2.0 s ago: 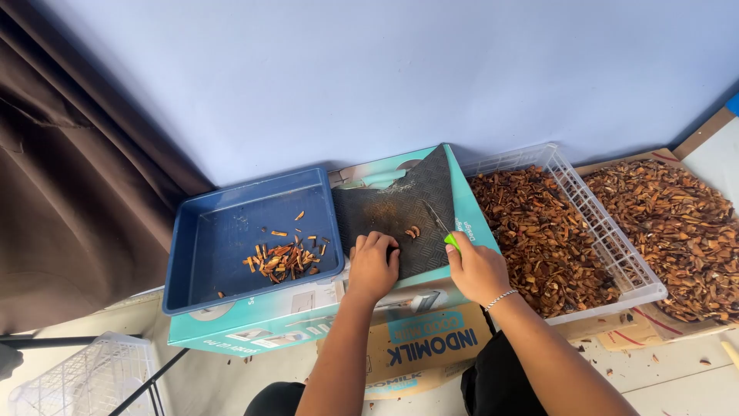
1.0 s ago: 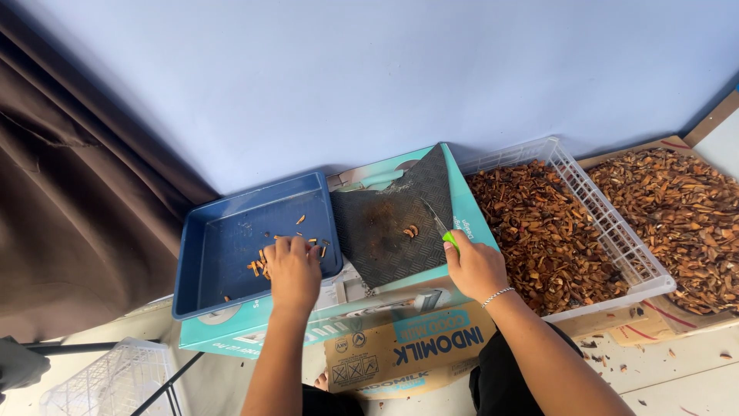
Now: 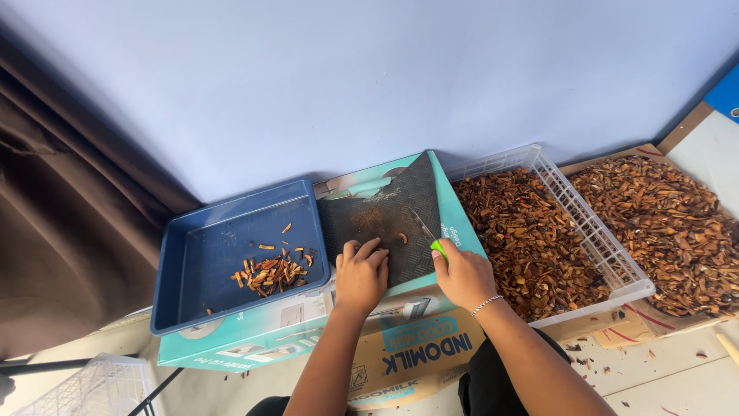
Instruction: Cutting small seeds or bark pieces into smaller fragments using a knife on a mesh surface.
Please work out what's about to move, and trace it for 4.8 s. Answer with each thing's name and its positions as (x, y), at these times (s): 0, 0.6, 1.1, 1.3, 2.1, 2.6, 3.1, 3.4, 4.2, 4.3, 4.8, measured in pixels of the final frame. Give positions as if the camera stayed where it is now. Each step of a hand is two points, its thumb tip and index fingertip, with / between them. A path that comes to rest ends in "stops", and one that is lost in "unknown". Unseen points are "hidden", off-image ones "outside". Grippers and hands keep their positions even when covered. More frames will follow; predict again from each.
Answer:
green-handled paring knife: (433, 240) (417, 254) (402, 266) (402, 269) (391, 257) (405, 260) (427, 247) (432, 240) (424, 244) (424, 246) (418, 257)
left hand: (384, 261)/(386, 255) (381, 263)/(382, 255) (382, 265)/(384, 256) (381, 266)/(384, 257) (381, 266)/(384, 260) (381, 265)/(383, 258) (375, 266)/(383, 246) (379, 257)/(384, 250) (280, 254)/(275, 256) (272, 264)/(267, 266) (373, 262)/(375, 258)
right hand: (436, 254)/(440, 252) (429, 268)/(416, 247) (414, 274)/(401, 255) (413, 277)/(399, 256) (408, 272)/(395, 252) (416, 270)/(403, 250) (436, 256)/(425, 233) (439, 250)/(432, 229) (434, 255)/(424, 237) (433, 256)/(423, 238) (429, 262)/(416, 246)

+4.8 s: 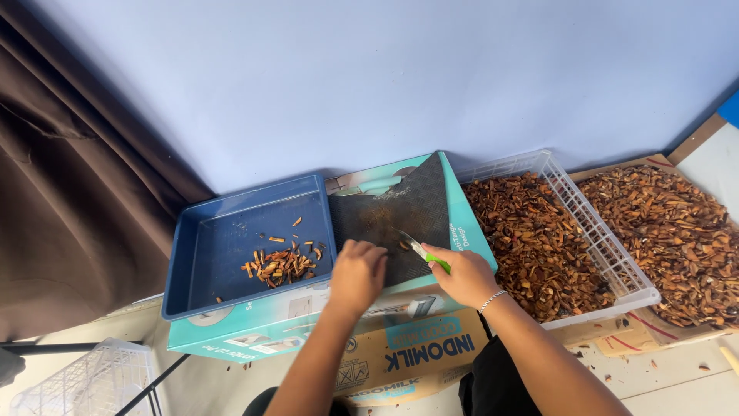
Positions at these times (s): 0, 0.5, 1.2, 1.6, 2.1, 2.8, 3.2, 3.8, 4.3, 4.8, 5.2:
green-handled paring knife: (427, 257) (427, 254) (422, 264) (415, 260) (413, 258) (426, 253) (434, 249) (448, 242) (448, 244) (443, 243) (433, 233)
left hand: (383, 259)/(385, 255) (400, 262)/(402, 250) (400, 262)/(402, 252) (400, 262)/(402, 254) (399, 263)/(402, 255) (399, 261)/(402, 253) (388, 259)/(397, 239) (392, 256)/(390, 256) (374, 245)/(372, 240) (302, 258)/(298, 263) (316, 279)/(320, 273)
right hand: (438, 262)/(426, 246) (440, 263)/(427, 245) (433, 274)/(419, 255) (428, 278)/(415, 258) (431, 274)/(413, 252) (432, 265)/(423, 247) (438, 266)/(429, 243) (454, 253)/(453, 241) (455, 253)/(453, 241) (454, 254)/(448, 243) (439, 247)/(444, 250)

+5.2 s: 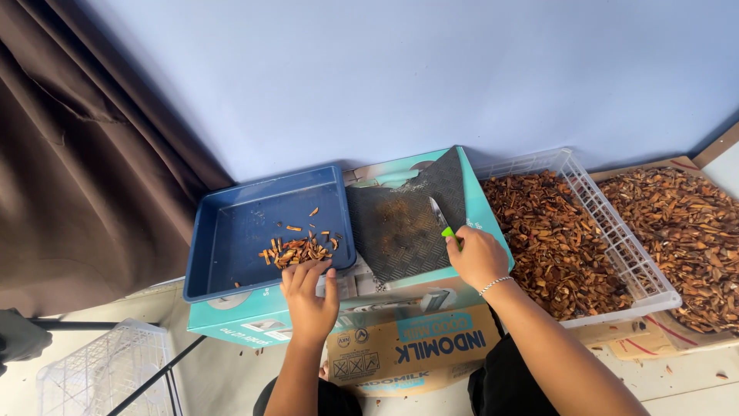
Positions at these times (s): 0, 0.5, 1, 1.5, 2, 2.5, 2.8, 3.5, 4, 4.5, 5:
reddish-brown bark chunk: hidden hidden hidden hidden hidden hidden (454, 256) (427, 257) (424, 260) (420, 263) (432, 256)
left hand: (329, 269)/(334, 263) (318, 262)/(326, 269) (341, 260)/(335, 248) (347, 254)/(341, 242) (342, 258)/(335, 249) (351, 268)/(351, 273) (416, 277)/(413, 253) (355, 241)/(358, 240) (388, 270)/(388, 264) (416, 273)/(419, 268) (369, 273)/(371, 263)
right hand: (452, 242)/(457, 246) (545, 232)/(546, 229) (514, 224)/(514, 210) (512, 223)/(512, 219) (541, 252)/(534, 250) (530, 230)/(526, 217) (460, 261)/(457, 251) (433, 258)/(431, 251) (431, 260)/(428, 254) (429, 262)/(425, 255) (439, 256)/(436, 248)

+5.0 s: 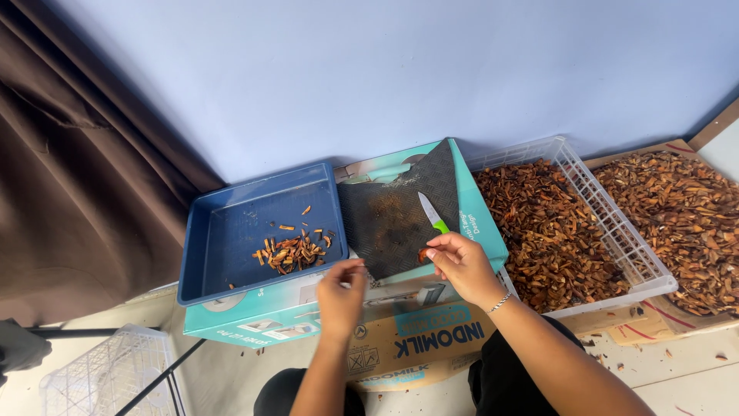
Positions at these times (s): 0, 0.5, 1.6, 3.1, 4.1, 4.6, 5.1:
green-handled paring knife: (439, 223) (439, 223) (432, 232) (419, 252) (414, 250) (426, 262) (436, 255)
reddish-brown bark chunk: (424, 253) (416, 255) (405, 245) stops
left hand: (360, 273)/(362, 263) (349, 275)/(358, 250) (403, 253)/(403, 244) (404, 253)/(403, 251) (405, 253)/(404, 250) (403, 252)/(403, 248) (402, 248)/(400, 244)
right hand: (430, 253)/(428, 245) (422, 253)/(418, 244) (439, 257)/(440, 241) (436, 271)/(435, 256) (429, 271)/(430, 261) (443, 280)/(443, 266) (444, 270)/(451, 263)

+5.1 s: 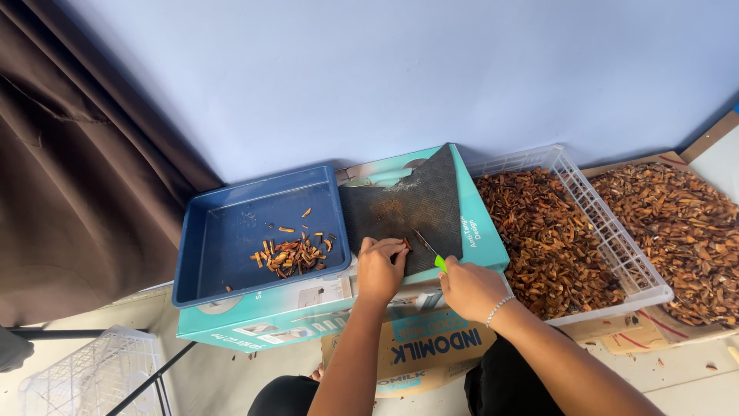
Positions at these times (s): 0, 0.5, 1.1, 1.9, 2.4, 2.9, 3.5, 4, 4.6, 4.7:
green-handled paring knife: (438, 258) (428, 264) (425, 262) (422, 256) (426, 259) (434, 265) (437, 252) (445, 236) stops
right hand: (447, 272)/(453, 266) (438, 277)/(444, 270) (442, 280)/(444, 271) (441, 274)/(440, 266) (438, 274)/(442, 261) (448, 281)/(451, 268) (451, 267)/(455, 261) (453, 253)/(463, 248) stops

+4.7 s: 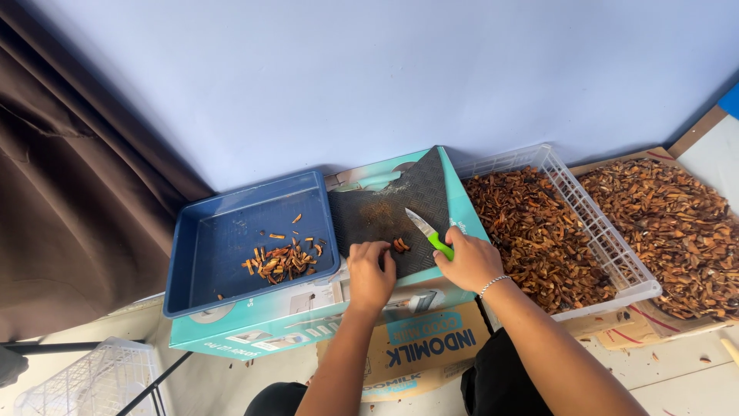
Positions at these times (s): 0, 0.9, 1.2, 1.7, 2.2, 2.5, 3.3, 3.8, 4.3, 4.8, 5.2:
small dark bark chip: hidden hidden hidden hidden hidden hidden hidden hidden (459, 238) (399, 261) hidden
left hand: (387, 255)/(390, 251) (388, 253)/(389, 252) (386, 256)/(385, 254) (382, 259)/(383, 257) (337, 238)/(333, 231) (280, 249)/(274, 237) (303, 258)/(300, 245) (309, 259)/(306, 244) (347, 270)/(347, 256) (400, 273)/(396, 258) (388, 248)/(394, 243)
right hand: (441, 252)/(453, 246) (438, 255)/(451, 247) (436, 256)/(450, 246) (437, 257)/(450, 247) (438, 257)/(451, 248) (439, 255)/(451, 248) (511, 247)/(502, 231) (514, 252)/(510, 248) (468, 236)/(462, 231) (406, 265)/(402, 257) (430, 242)/(427, 231)

